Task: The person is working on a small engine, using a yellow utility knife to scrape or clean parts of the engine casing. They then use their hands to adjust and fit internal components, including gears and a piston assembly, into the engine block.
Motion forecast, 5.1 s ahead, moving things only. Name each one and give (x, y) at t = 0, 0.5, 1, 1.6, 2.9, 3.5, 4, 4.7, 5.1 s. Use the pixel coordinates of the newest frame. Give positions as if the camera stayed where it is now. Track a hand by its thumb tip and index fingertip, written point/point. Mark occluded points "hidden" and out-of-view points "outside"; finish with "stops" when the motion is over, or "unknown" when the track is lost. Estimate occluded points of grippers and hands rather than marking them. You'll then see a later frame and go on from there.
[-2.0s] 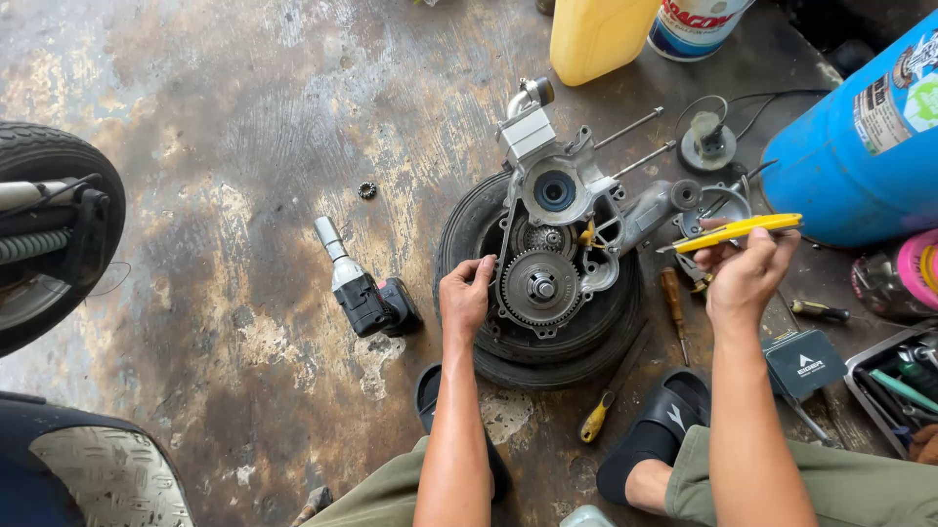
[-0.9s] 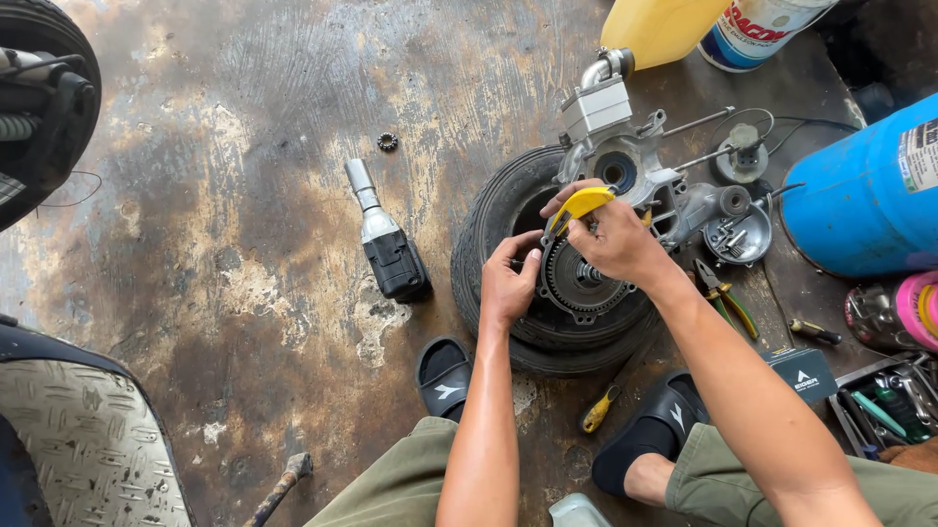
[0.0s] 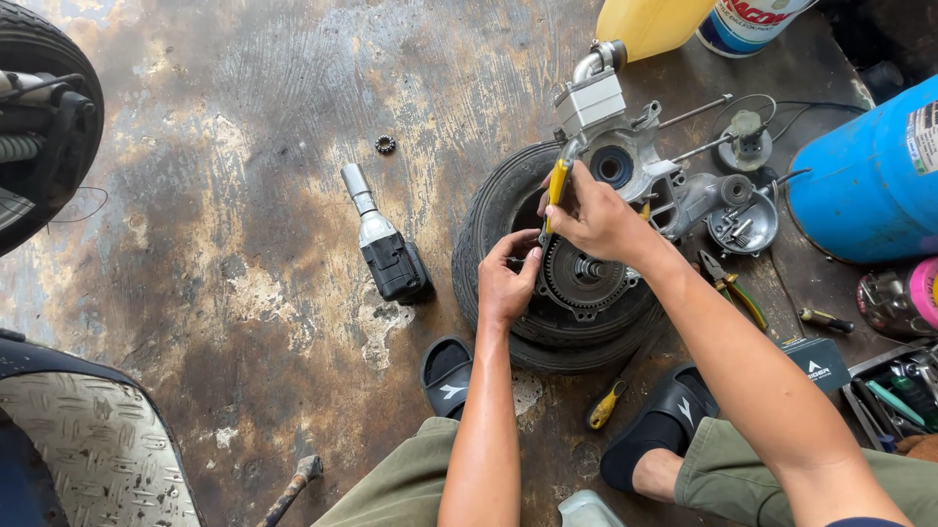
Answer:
yellow utility knife: (555, 187) (555, 183) (534, 189) (530, 175) (607, 233) (590, 224) (578, 215) (576, 217) (623, 197)
right hand: (549, 213)/(548, 183) (553, 202)/(564, 182) (535, 212)/(544, 184) (528, 197)/(535, 172) (583, 248)/(576, 223) (575, 243)/(563, 218) (567, 238)/(577, 238) (565, 239)/(573, 234) (590, 210)/(589, 198)

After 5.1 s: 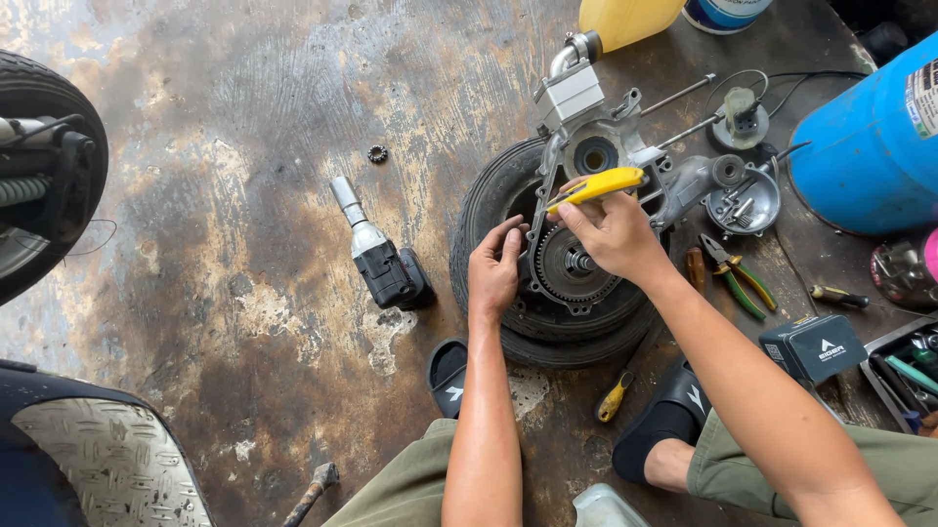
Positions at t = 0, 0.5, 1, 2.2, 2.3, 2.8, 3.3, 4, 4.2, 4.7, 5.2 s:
yellow utility knife: (594, 187) (625, 147) (711, 145) (599, 187) (593, 187) (584, 189) (577, 194) (607, 198) (612, 183) (626, 148) (634, 140)
left hand: (514, 233)/(522, 218) (486, 223)/(477, 188) (539, 238)/(538, 208) (547, 166)/(540, 148) (546, 170)/(544, 147) (548, 171)/(545, 149) (550, 168)/(546, 147) (551, 163)/(546, 148) (549, 162)/(544, 152) (546, 165)/(545, 155) (559, 181)/(540, 153)
right hand: (562, 204)/(561, 191) (590, 168)/(593, 145) (673, 139)/(671, 129) (577, 173)/(577, 149) (573, 172)/(571, 148) (568, 173)/(560, 148) (567, 178)/(561, 154) (588, 179)/(601, 157) (587, 171)/(595, 151) (589, 165)/(591, 134) (602, 154)/(605, 130)

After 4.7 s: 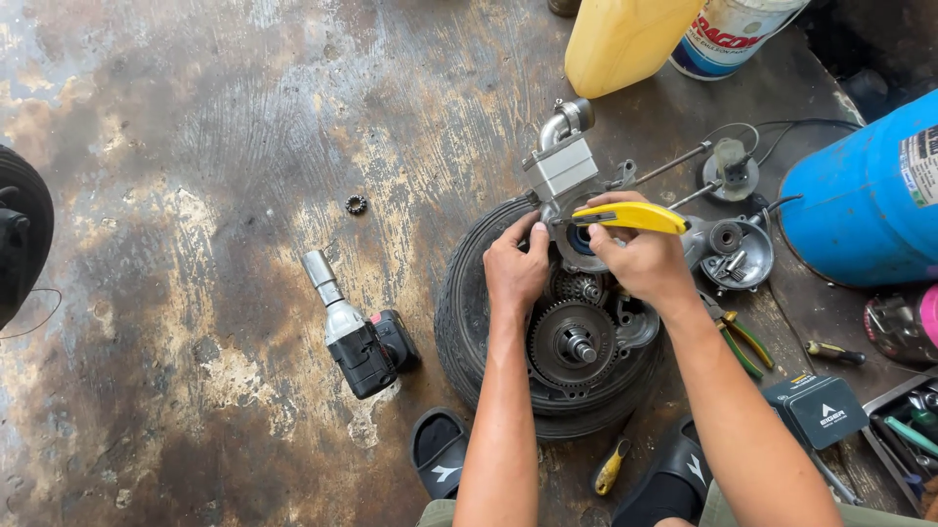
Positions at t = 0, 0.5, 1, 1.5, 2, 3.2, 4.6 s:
left hand: (541, 229)/(539, 215) (555, 247)/(533, 213) (566, 250)/(535, 213) stops
right hand: (588, 234)/(590, 200) (603, 223)/(606, 198) (599, 227)/(606, 203) (598, 230)/(603, 208) (598, 232)/(603, 212) (596, 233)/(603, 214) (600, 223)/(604, 204)

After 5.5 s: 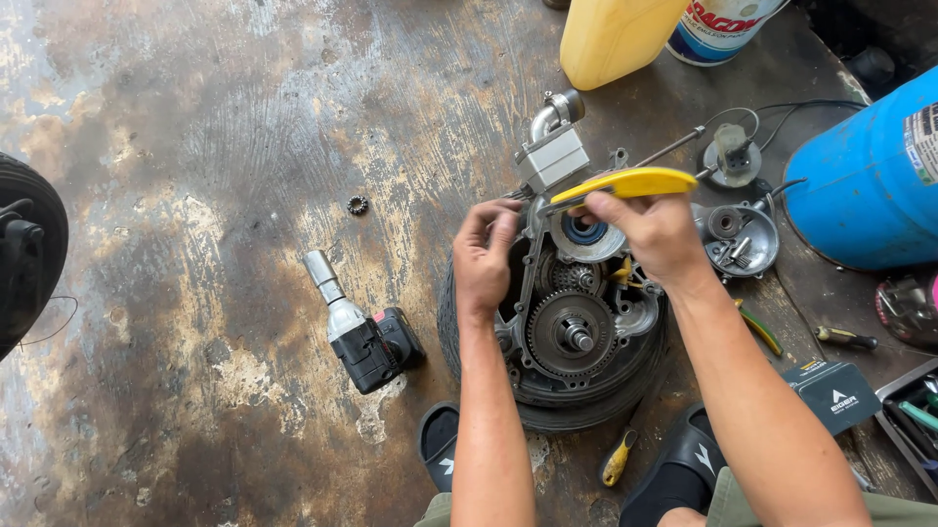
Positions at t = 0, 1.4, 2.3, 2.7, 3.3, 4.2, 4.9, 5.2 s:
yellow utility knife: (623, 184) (705, 229) (762, 268) (727, 324) (577, 358) (570, 366) (727, 322) (692, 337)
large steel gear with shaft: (570, 334) (570, 334) (570, 334) (570, 334) (564, 319) stops
left hand: (513, 214)/(521, 218) (543, 232)/(532, 209) (515, 227)/(526, 218) (521, 228)/(522, 212) (519, 237)/(524, 222) (518, 235)/(532, 230) (522, 240)/(537, 233) (526, 241)/(541, 235)
right hand: (591, 200)/(590, 184) (671, 221)/(676, 210) (744, 251)/(741, 238) (678, 310)/(676, 291) (572, 338)/(572, 309) (566, 330)/(577, 306) (710, 328)/(726, 311) (683, 350)/(706, 329)

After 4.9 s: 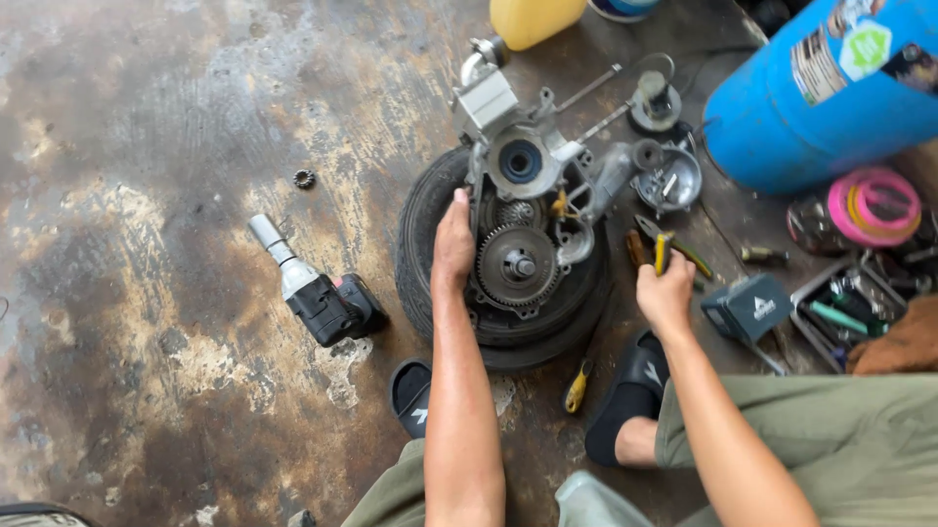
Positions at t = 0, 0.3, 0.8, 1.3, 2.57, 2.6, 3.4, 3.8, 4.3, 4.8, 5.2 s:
yellow utility knife: (661, 255) (634, 280) (630, 291) (620, 316) stops
left hand: (463, 193)/(479, 189) (466, 194)/(482, 189) (462, 191)/(480, 186) (462, 192)/(478, 185) (498, 227)/(471, 192) (499, 235)/(469, 196) (503, 233)/(471, 214) (502, 250)/(475, 210) (502, 251)/(474, 207) (498, 234)/(474, 208) (469, 223)/(475, 206)
right hand: (649, 268)/(663, 252) (630, 297)/(648, 275) (534, 281)/(539, 239) (512, 273)/(521, 260) (506, 273)/(541, 262) (505, 272)/(542, 262) (502, 270)/(542, 246) (525, 277)/(528, 255) (503, 260)/(545, 266) (516, 278)/(532, 252) (514, 278)/(532, 248)

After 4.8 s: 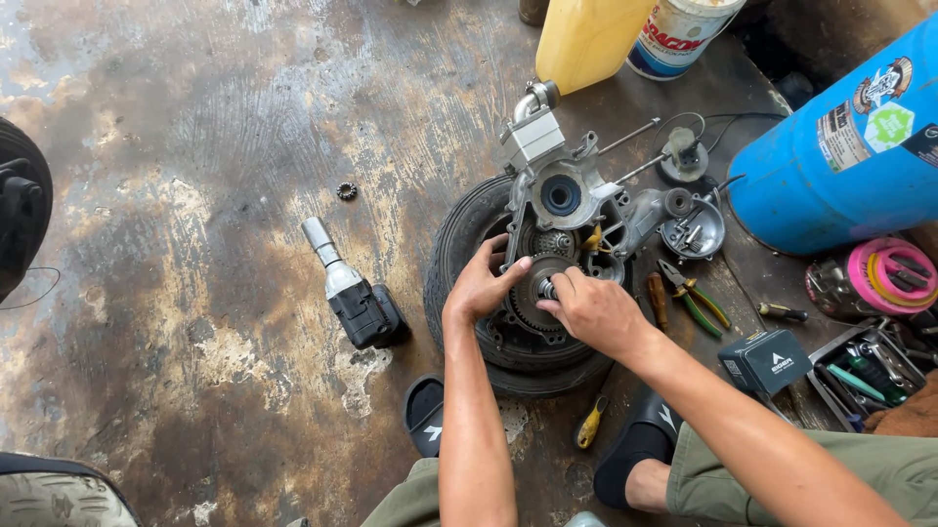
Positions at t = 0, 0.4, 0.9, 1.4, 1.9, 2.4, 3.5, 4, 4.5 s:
left hand: (531, 263)/(508, 239) (505, 250)/(510, 237) (504, 253)/(513, 238) (528, 290)/(509, 239) (528, 289)/(510, 241) (528, 284)/(507, 240) (527, 273)/(510, 244) (514, 256)/(512, 244) (510, 254)/(513, 243)
right hand: (544, 305)/(561, 283) (541, 305)/(561, 279) (537, 296)/(577, 300) (544, 305)/(569, 287) (553, 305)/(560, 269) (543, 303)/(563, 289) (541, 302)/(582, 305) (558, 299)/(553, 282) (562, 298)/(555, 283)

